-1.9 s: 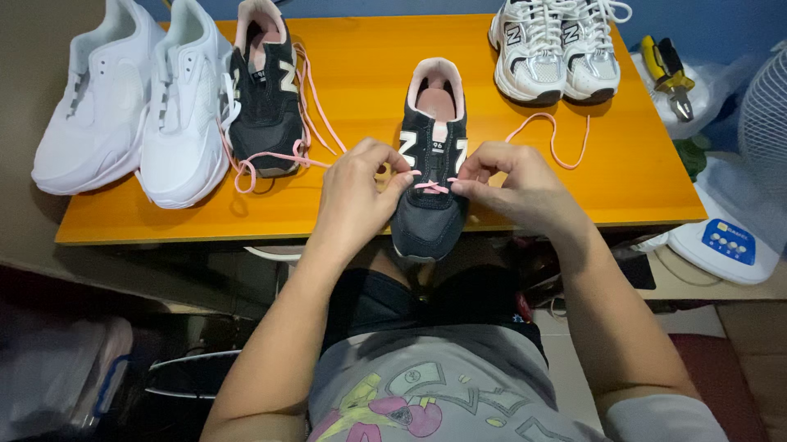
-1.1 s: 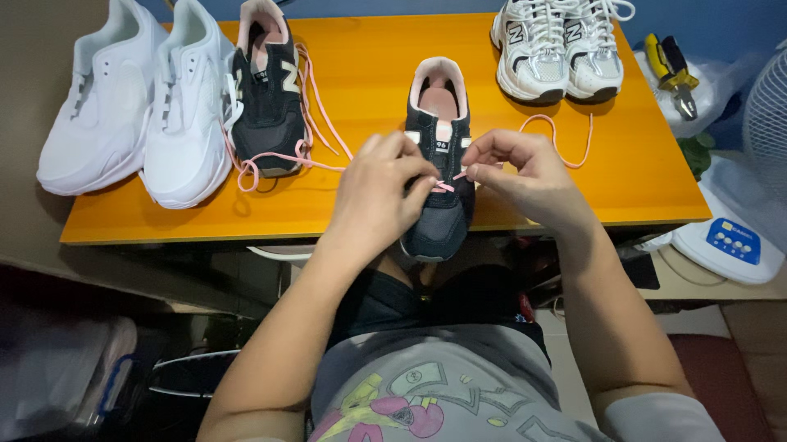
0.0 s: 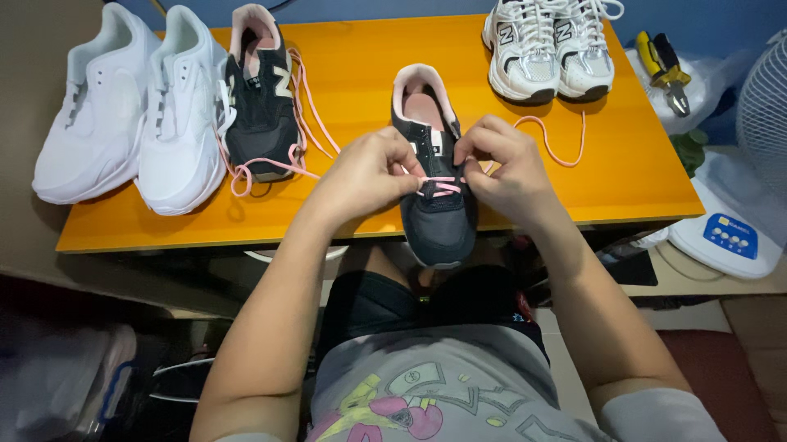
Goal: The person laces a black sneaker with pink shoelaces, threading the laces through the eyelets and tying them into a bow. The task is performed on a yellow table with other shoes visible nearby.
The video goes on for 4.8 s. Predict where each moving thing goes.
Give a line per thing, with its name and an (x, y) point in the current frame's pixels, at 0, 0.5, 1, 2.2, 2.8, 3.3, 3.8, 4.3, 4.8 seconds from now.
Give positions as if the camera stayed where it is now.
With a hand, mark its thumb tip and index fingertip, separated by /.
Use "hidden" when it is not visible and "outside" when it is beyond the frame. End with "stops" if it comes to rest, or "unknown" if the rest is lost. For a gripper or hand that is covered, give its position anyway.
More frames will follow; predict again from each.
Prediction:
pink shoelace: (444, 187) (446, 188) (450, 191) (442, 191) (440, 191) (441, 190) (458, 191) (487, 191) (441, 191)
left hand: (419, 184)/(417, 177) (433, 177)/(422, 177) (435, 186)/(432, 182) (423, 171)/(431, 169) (423, 155)/(431, 157) (404, 150)/(406, 141) (424, 150)/(425, 146) (491, 168)/(486, 181) (381, 114)/(392, 133)
right hand: (468, 163)/(461, 157) (469, 199)/(472, 183) (463, 187)/(470, 177) (469, 186)/(472, 182) (590, 117)/(584, 104) (673, 112)/(668, 101) unknown

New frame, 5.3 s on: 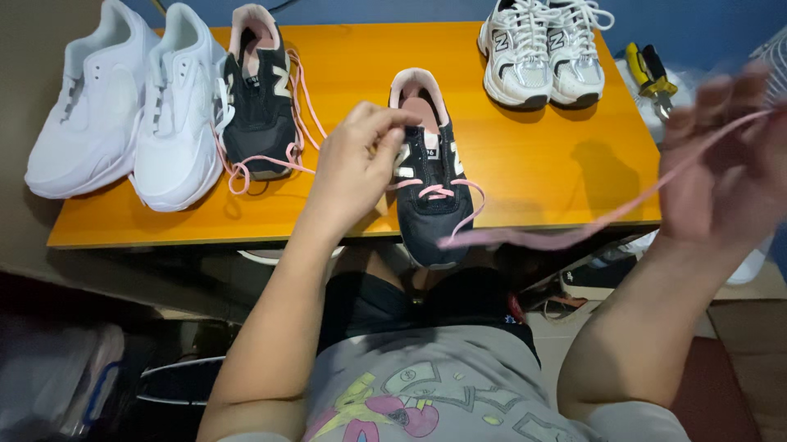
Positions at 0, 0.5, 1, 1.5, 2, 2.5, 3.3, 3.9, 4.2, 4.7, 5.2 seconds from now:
black sneaker with pink lining: (429, 166) (428, 165) (426, 164) (428, 164) (428, 165) (417, 168) (400, 168) (443, 175) (426, 180) (426, 180) (434, 154)
pink shoelace: (437, 192) (434, 190) (431, 191) (434, 192) (433, 192) (416, 193) (393, 193) (460, 199) (428, 206) (428, 208) (435, 179)
left hand: (402, 138)/(418, 127) (401, 174)/(427, 150) (396, 173)/(410, 149) (401, 176)/(412, 148) (404, 172)/(402, 160) (316, 106)/(313, 103) (379, 168)/(362, 159) (351, 128)/(368, 144) (309, 113)/(323, 121) (404, 169)/(393, 167) (355, 136)/(371, 139)
right hand: (764, 133)/(759, 123) (507, 162)/(498, 155) (437, 176)/(435, 171) (430, 173)/(425, 172) (431, 172)/(425, 167) (444, 168)/(427, 147) (434, 156)/(416, 154) (476, 162)/(462, 151) (470, 184)/(453, 168) (453, 181)/(434, 164) (446, 146)/(428, 131)

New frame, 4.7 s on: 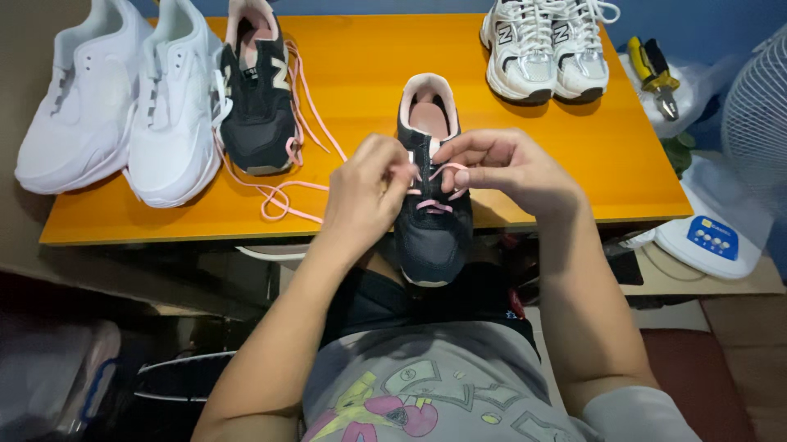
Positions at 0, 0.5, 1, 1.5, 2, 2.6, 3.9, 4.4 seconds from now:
black sneaker with pink lining: (432, 177) (439, 150) stops
pink shoelace: (434, 205) (440, 175) (450, 172) (444, 171) (444, 172) (445, 172) (447, 171) (371, 171)
left hand: (410, 165)/(398, 163) (358, 131)/(375, 134) (428, 146)/(414, 139) (399, 128)/(397, 132) (412, 141)/(405, 135) (427, 165)/(409, 160) (251, 149)/(256, 162) (368, 163)/(366, 171)
right hand: (460, 178)/(440, 161) (452, 142)/(434, 126) (460, 137)/(444, 124) (463, 139)/(453, 122) (458, 173)/(457, 163) (451, 140)/(453, 131) (462, 129)/(471, 120) (368, 170)/(378, 180)

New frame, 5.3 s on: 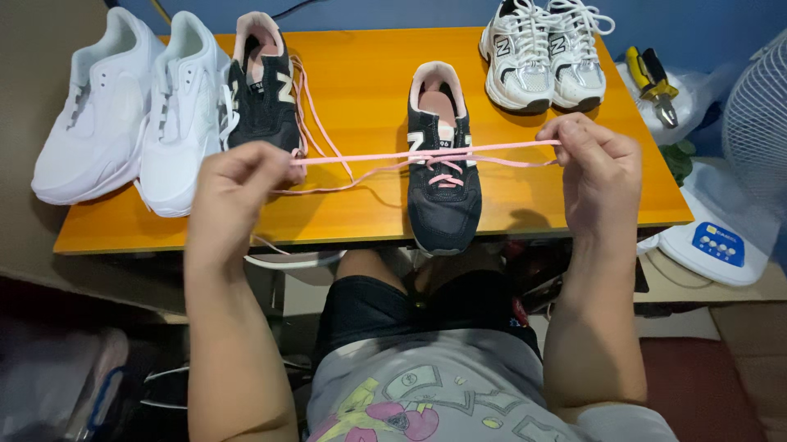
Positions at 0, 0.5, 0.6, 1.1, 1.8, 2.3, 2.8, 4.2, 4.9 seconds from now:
black sneaker with pink lining: (441, 157) (441, 157) (441, 157) (441, 157) (446, 155) (455, 152) (466, 149) (451, 160) (443, 171)
pink shoelace: (445, 179) (445, 182) (445, 180) (446, 179) (456, 178) (466, 185) (481, 188) (481, 200) (450, 196)
left hand: (289, 154)/(296, 174) (53, 168)/(91, 180) (1, 186)/(38, 188) (226, 154)/(225, 143) (458, 141)/(456, 136) (463, 161)/(462, 155) (468, 160)/(465, 149) (467, 200)/(465, 195) (444, 177)/(438, 172)
right hand: (567, 127)/(550, 137) (488, 155)/(480, 174) (496, 146)/(488, 156) (459, 146)/(472, 151) (476, 145)/(474, 152) (494, 153)/(489, 158) (511, 156)/(507, 158) (499, 167)/(498, 172) (453, 204)/(480, 153)

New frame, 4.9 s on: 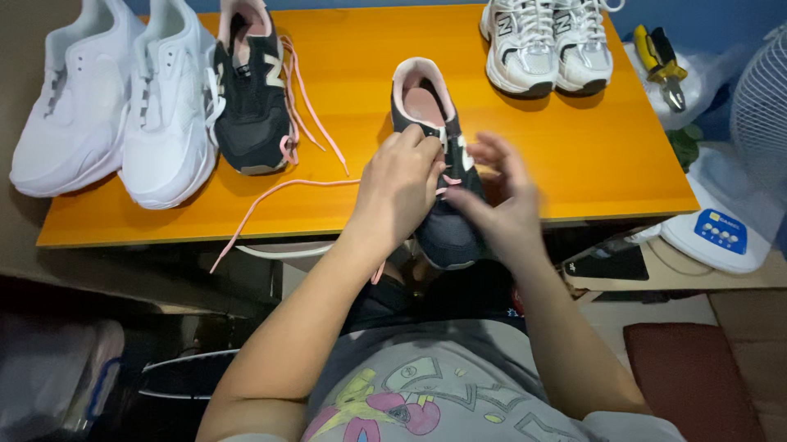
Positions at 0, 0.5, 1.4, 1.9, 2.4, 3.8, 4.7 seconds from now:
left hand: (440, 167)/(434, 162) (441, 167)/(438, 163) (445, 160)/(438, 156) (443, 166)/(428, 160) (430, 146)/(419, 165) (450, 147)/(451, 145) (412, 133)/(416, 125)
right hand: (450, 195)/(479, 141) (434, 198)/(471, 151) (445, 180)/(460, 153) (476, 155)/(472, 153) (571, 136)/(567, 134) (512, 139)/(510, 148) (620, 132)/(619, 139)

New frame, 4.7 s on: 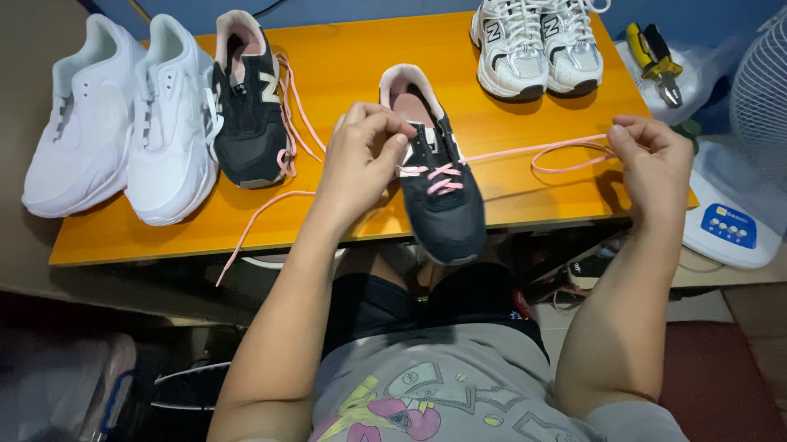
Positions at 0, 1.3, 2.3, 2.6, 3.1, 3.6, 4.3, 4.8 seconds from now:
black sneaker with pink lining: (433, 162) (419, 156) (405, 167) stops
pink shoelace: (444, 183) (442, 182) (404, 187) stops
left hand: (403, 141)/(407, 133) (415, 143)/(401, 144) (425, 107)/(418, 121) (409, 106)/(406, 106) (362, 137)/(361, 125) (370, 170)/(353, 191) (157, 119)/(171, 142) (265, 133)/(248, 142)
right hand: (613, 131)/(612, 137) (432, 232)/(475, 137) (424, 195)/(446, 197) (442, 178)/(450, 194) (466, 158)/(469, 181) (564, 128)/(554, 146) outside/(776, 163) unknown

